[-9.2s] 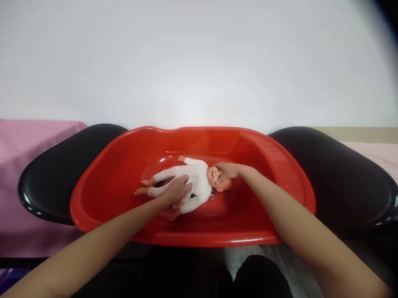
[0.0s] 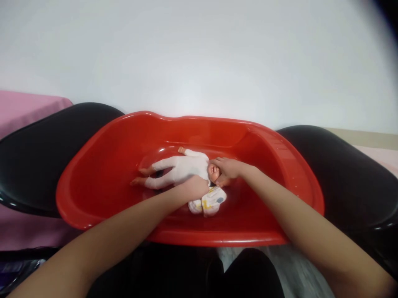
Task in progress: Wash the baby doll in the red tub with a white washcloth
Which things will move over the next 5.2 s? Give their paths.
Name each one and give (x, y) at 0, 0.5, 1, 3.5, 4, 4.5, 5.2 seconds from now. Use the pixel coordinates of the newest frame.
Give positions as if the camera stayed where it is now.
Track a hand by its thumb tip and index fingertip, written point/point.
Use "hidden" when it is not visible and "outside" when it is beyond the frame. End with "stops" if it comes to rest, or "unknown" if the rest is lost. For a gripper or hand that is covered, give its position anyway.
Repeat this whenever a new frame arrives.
white patterned washcloth: (208, 200) (211, 196) (214, 190) hidden hidden (200, 181) (188, 171)

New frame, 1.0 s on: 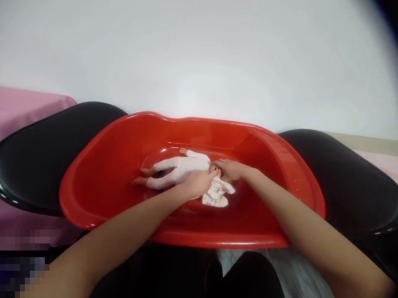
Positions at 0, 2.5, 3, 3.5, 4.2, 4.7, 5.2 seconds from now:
white patterned washcloth: (216, 192) hidden hidden (202, 182) (190, 172) (172, 167) hidden

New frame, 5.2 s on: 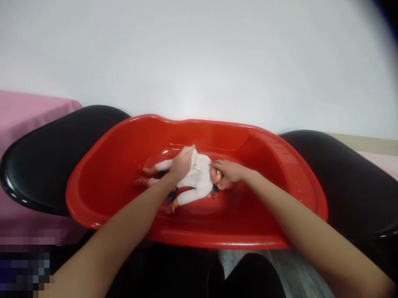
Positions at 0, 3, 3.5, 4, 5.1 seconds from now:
white patterned washcloth: hidden (191, 168) (170, 164) (174, 156) (175, 152)
right hand: (221, 186)/(210, 166) (219, 186)/(209, 168) (219, 186)/(209, 167) (219, 186)/(209, 167) (225, 153)/(225, 150)

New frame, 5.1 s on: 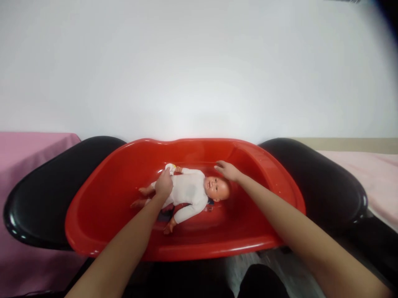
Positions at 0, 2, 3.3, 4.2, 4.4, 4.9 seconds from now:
white patterned washcloth: (170, 171) hidden outside outside outside outside
right hand: (214, 166)/(214, 163) (168, 286)/(148, 269) outside/(214, 297) outside outside outside/(222, 286)

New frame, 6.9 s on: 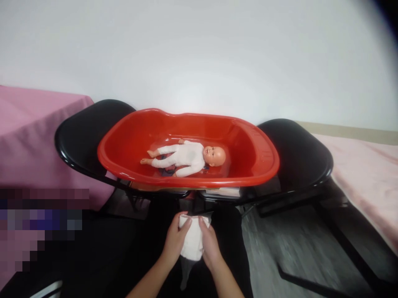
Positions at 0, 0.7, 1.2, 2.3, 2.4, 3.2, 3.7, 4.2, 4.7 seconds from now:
white patterned washcloth: (193, 237) (188, 242) (190, 238) (192, 232) (191, 231) (200, 229) (205, 227) (205, 221) (205, 214)
left hand: (190, 219)/(187, 214) (184, 218)/(185, 223) (189, 221)/(187, 224) (189, 224)/(189, 227) (188, 223)/(187, 223) (174, 218)/(174, 225) (175, 183)/(176, 183) (193, 174)/(200, 160) (191, 165)/(201, 164)
right hand: (200, 217)/(192, 218) (196, 219)/(190, 222) (198, 224)/(199, 215) (199, 223)/(201, 214) (195, 226)/(197, 216) (211, 219)/(202, 215) (218, 224)/(208, 217) unknown

